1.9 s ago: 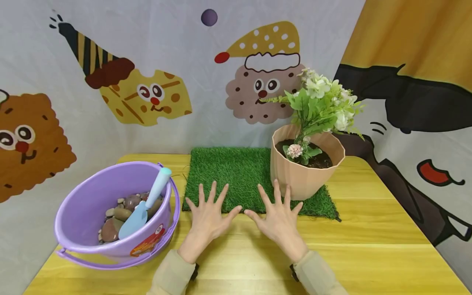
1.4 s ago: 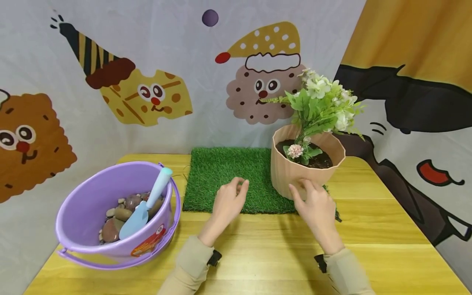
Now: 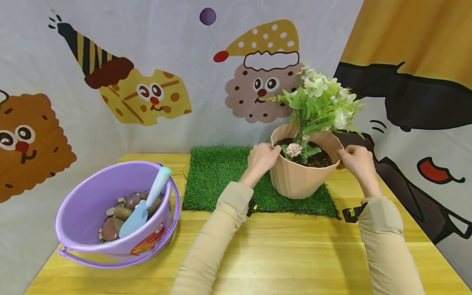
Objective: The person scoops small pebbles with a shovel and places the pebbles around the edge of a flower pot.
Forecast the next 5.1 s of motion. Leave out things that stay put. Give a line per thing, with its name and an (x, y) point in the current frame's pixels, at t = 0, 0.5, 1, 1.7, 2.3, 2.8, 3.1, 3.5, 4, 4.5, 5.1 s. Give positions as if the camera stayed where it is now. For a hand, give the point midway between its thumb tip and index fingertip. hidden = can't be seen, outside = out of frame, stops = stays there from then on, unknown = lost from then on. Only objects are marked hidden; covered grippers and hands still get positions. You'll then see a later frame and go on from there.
peach flower pot with flowers: (305, 163) (303, 163) (295, 160) (259, 160) (246, 160) stops
left hand: (277, 152) (273, 153) (263, 149) (226, 148) (214, 149) (214, 149) (217, 148) (206, 159) (108, 175) (59, 199) (65, 214)
right hand: (344, 157) (343, 156) (336, 153) (296, 151) (280, 154) (280, 154) (279, 153) (261, 147) (201, 163) (168, 181) (164, 184)

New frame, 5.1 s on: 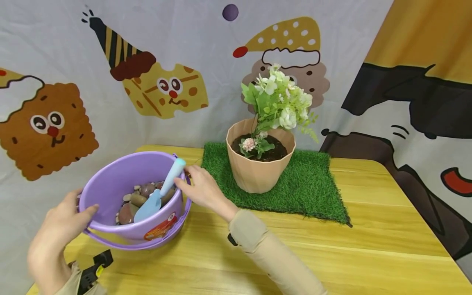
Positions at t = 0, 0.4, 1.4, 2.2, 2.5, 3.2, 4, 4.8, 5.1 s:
purple bucket of pebbles: (136, 201) (136, 201) (138, 202) (149, 206) (157, 210) (175, 213) (196, 216) (225, 218) (235, 219)
left hand: (87, 196) (88, 198) (92, 200) (104, 204) (110, 206) (131, 208) (156, 207) (185, 205) (195, 206)
right hand: (178, 175) (178, 177) (181, 179) (196, 191) (204, 194) (224, 199) (245, 204) (272, 210) (282, 210)

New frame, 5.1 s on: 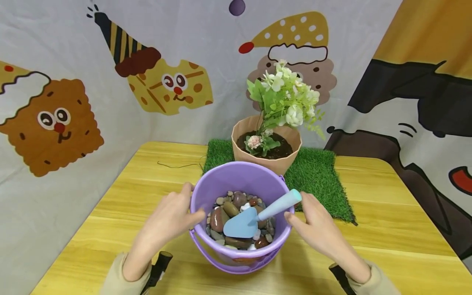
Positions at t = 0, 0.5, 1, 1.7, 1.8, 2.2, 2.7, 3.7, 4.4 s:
purple bucket of pebbles: (241, 217) (256, 219) (265, 220) stops
light blue toy shovel: (258, 217) (258, 217) (258, 217) (258, 217) (258, 217) (283, 221) (283, 222) (284, 195) (287, 193)
left hand: (201, 203) (214, 204) (223, 204) (225, 191) (226, 187) (228, 182) stops
right hand: (288, 209) (304, 212) (313, 215) (302, 203) (293, 206) (288, 217) (291, 217) (294, 186) (298, 189)

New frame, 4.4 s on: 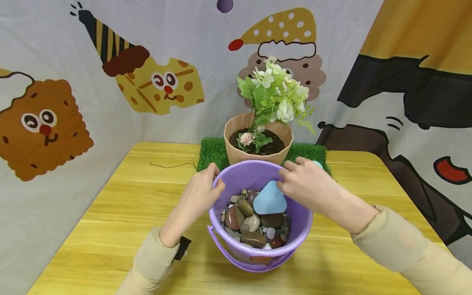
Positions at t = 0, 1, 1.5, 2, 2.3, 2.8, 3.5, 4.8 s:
light blue toy shovel: (279, 188) (272, 194) (259, 202) (256, 204) (255, 202) (258, 200) (269, 192) (294, 160)
olive-brown oval pebble: (246, 208) (245, 208) (227, 213) (226, 213) (226, 211) (227, 209) (237, 198) (263, 159)
right hand: (290, 184) (281, 189) (270, 199) (267, 201) (267, 199) (270, 199) (282, 190) (311, 160)

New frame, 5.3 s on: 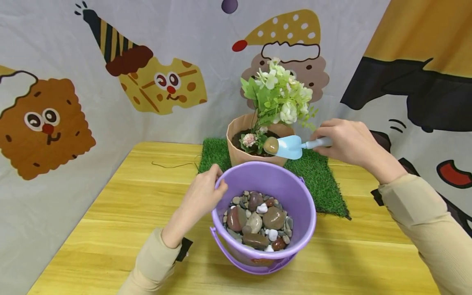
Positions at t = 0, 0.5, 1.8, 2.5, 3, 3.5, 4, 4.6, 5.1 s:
light blue toy shovel: (302, 146) (301, 141) (301, 140) (301, 146) (300, 154) (293, 171) (284, 188) (283, 203) (281, 214)
olive-brown oval pebble: (271, 146) (271, 141) (255, 150) stops
right hand: (317, 146) (315, 139) (315, 137) (317, 142) (315, 151) (306, 165) (295, 181) (292, 196) (287, 202)

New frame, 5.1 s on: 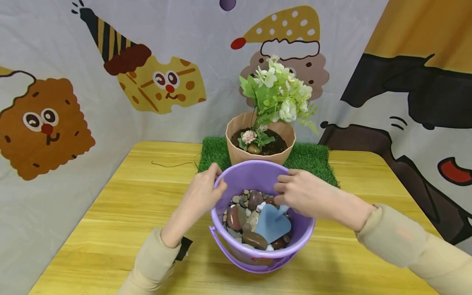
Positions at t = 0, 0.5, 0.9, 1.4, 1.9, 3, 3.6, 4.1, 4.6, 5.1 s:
light blue toy shovel: (280, 213) (266, 218) (258, 209) (259, 202) (259, 202) (278, 189) (292, 169) (293, 152) (288, 144) (282, 142)
oblong brown pebble: (254, 240) (238, 237) (229, 224) (226, 214) (227, 214) (245, 195) (259, 170) (260, 150) (257, 142) (252, 141)
right hand: (286, 201) (276, 210) (271, 205) (270, 199) (270, 199) (293, 186) (309, 169) (308, 152) (302, 143) (294, 141)

